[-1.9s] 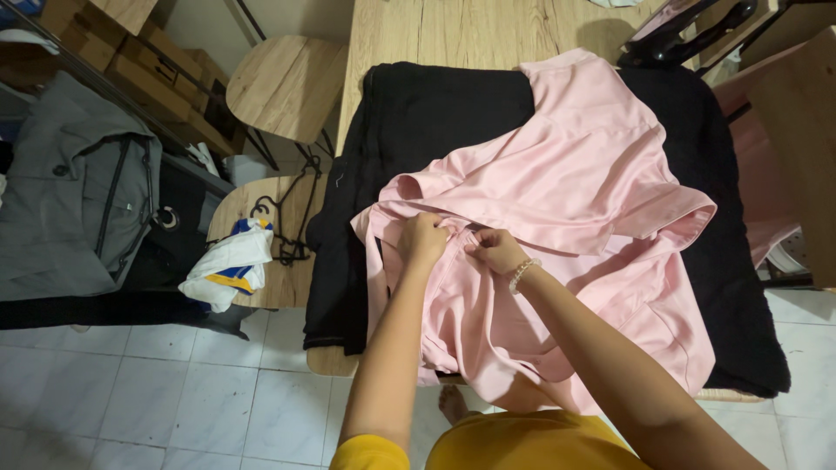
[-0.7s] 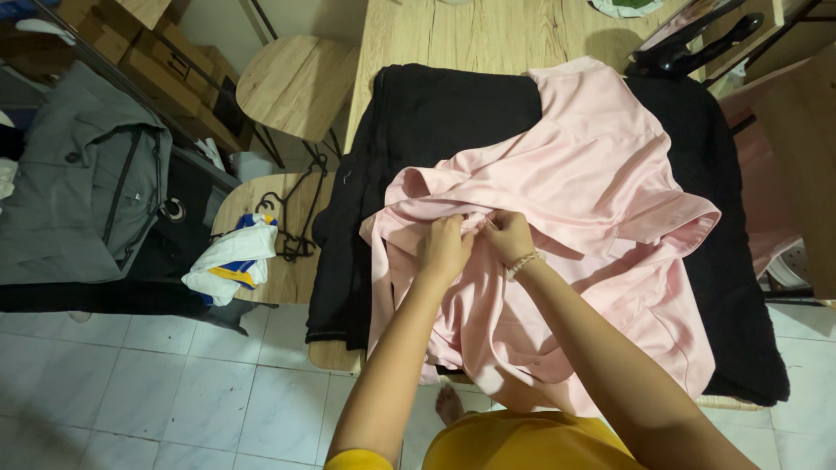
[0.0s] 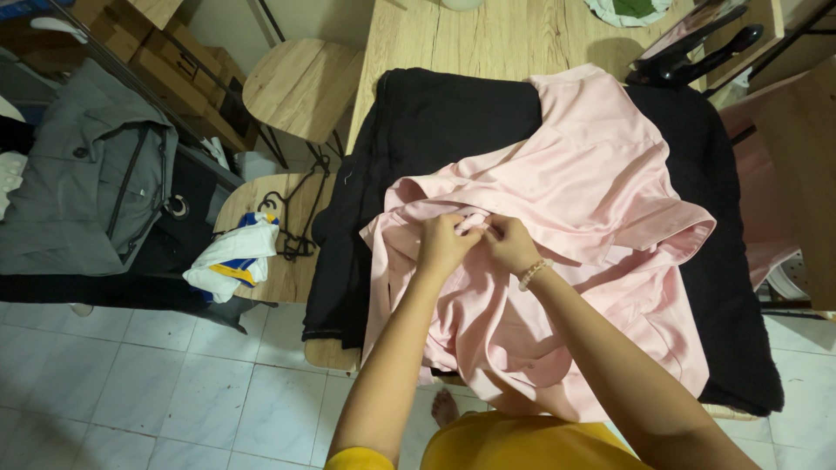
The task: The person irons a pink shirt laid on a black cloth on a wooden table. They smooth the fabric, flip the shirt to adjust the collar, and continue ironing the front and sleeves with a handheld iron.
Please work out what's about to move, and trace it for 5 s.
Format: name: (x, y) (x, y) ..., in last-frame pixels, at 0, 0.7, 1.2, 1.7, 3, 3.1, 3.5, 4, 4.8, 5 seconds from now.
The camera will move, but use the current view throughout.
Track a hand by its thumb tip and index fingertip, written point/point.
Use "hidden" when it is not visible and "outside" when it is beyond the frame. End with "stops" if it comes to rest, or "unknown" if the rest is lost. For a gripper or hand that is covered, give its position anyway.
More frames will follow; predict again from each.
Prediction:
left hand: (479, 230)/(469, 226) (462, 229)/(462, 219) (470, 231)/(467, 222) (467, 228)/(465, 218) (454, 240)/(453, 236) (454, 240)/(455, 235) (462, 244)/(460, 245) (449, 228)/(446, 222) (456, 231)/(452, 220) (462, 246)/(459, 228)
right hand: (481, 230)/(482, 231) (481, 230)/(483, 225) (484, 233)/(483, 228) (488, 233)/(484, 222) (469, 235)/(472, 234) (470, 233)/(471, 233) (469, 232)/(473, 236) (487, 254)/(493, 259) (473, 240)/(478, 242) (474, 239)/(476, 241)

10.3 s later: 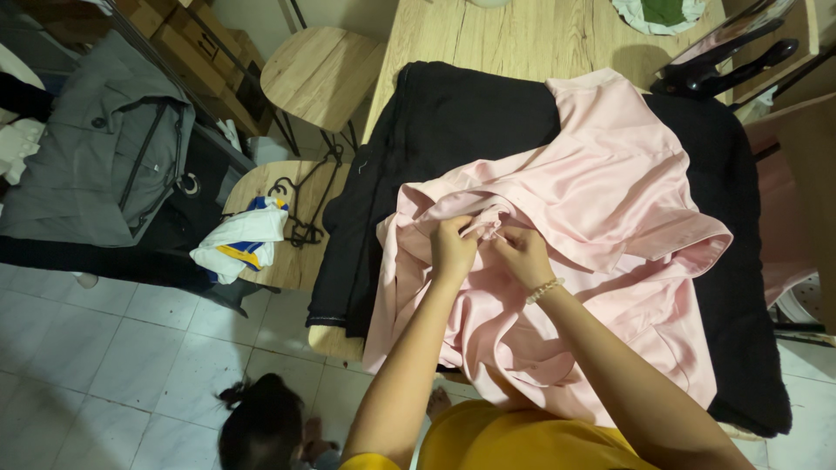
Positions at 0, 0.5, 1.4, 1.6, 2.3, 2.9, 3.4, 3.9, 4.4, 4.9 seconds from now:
left hand: (480, 228)/(475, 217) (498, 232)/(501, 223) (529, 234)/(534, 228) (530, 241)/(527, 231) (535, 247)/(526, 234) (527, 247)/(522, 235) (526, 249)/(522, 237) (530, 247)/(533, 230) (528, 239)/(530, 225) (528, 241)/(524, 229)
right hand: (497, 240)/(493, 242) (511, 242)/(505, 243) (540, 240)/(537, 239) (536, 244)/(537, 244) (537, 246)/(537, 244) (534, 240)/(533, 243) (531, 243)/(527, 253) (535, 241)/(534, 251) stops

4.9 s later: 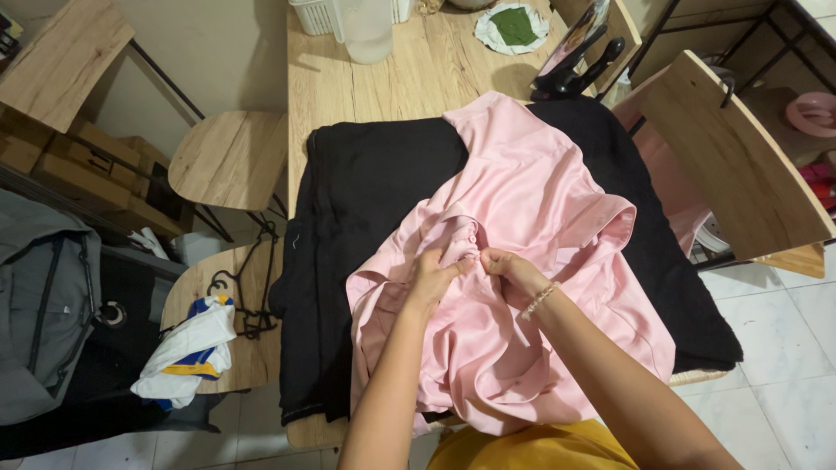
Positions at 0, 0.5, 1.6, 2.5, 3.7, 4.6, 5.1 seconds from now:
pink shirt: (508, 273) (507, 271) (500, 298) (539, 313) (537, 309) (542, 316) (583, 289)
left hand: (473, 261)/(466, 252) (441, 239)/(422, 217) (406, 456)/(409, 446) (223, 369)/(222, 359) outside (417, 376)/(417, 353) (426, 330)/(426, 319)
right hand: (482, 259)/(482, 263) (479, 282)/(476, 262) (642, 368)/(660, 342) (766, 364)/(776, 363) (528, 322)/(527, 305) (599, 288)/(596, 279) (722, 242)/(701, 244)

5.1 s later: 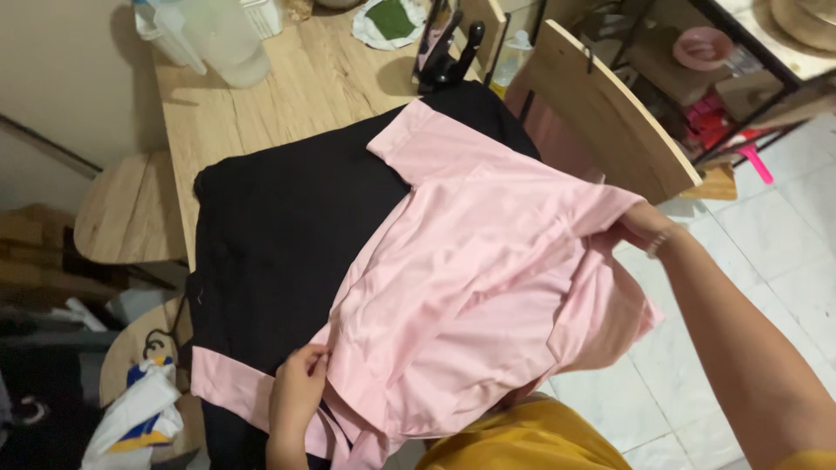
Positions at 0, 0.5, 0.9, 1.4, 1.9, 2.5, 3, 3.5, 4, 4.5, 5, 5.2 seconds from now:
pink shirt: (477, 281) (465, 266) (452, 270) (451, 271) (444, 268) (377, 247) (397, 252) (401, 259) (404, 259) (426, 258) stops
left hand: (324, 360)/(325, 349) (349, 344)/(341, 334) (271, 311)/(273, 287) (258, 291)/(264, 289) (285, 250)/(313, 259) (180, 179)/(193, 185) (256, 235)/(228, 221) (286, 352)/(271, 340) (291, 360)/(265, 361) (324, 362)/(312, 363) (295, 405)/(295, 416) (302, 404)/(292, 413)
right hand: (602, 204)/(588, 209) (606, 207)/(595, 223) (494, 212)/(479, 217) (442, 221)/(428, 218) (403, 186)/(381, 190) (411, 72)/(410, 63) (458, 151)/(463, 124) (567, 257)/(558, 255) (551, 290)/(540, 282) (588, 248)/(583, 250) (563, 246)/(573, 260) (565, 250)/(574, 256)

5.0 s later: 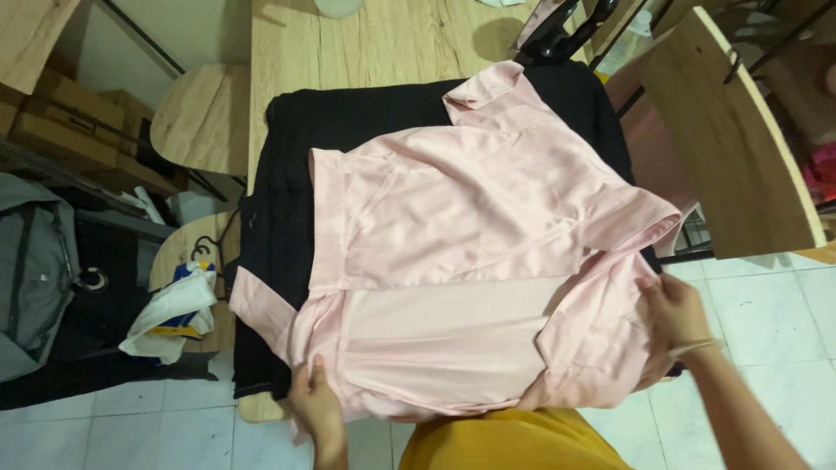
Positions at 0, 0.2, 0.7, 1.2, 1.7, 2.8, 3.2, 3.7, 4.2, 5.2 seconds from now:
left hand: (321, 360)/(319, 368) (328, 362)/(317, 367) (368, 304)/(353, 277) (342, 302)/(341, 294) (318, 244)/(317, 240) (312, 161)/(314, 164) (327, 170)/(318, 165) (308, 211)/(311, 219) (306, 238)/(312, 247) (311, 283)/(308, 291)
right hand: (639, 280)/(646, 296) (642, 286)/(649, 294) (520, 286)/(510, 259) (587, 239)/(582, 227) (560, 266)/(557, 251) (566, 117)/(574, 121) (574, 142)/(593, 158) (613, 188)/(624, 191) (644, 212)/(639, 224) (571, 294)/(578, 263)

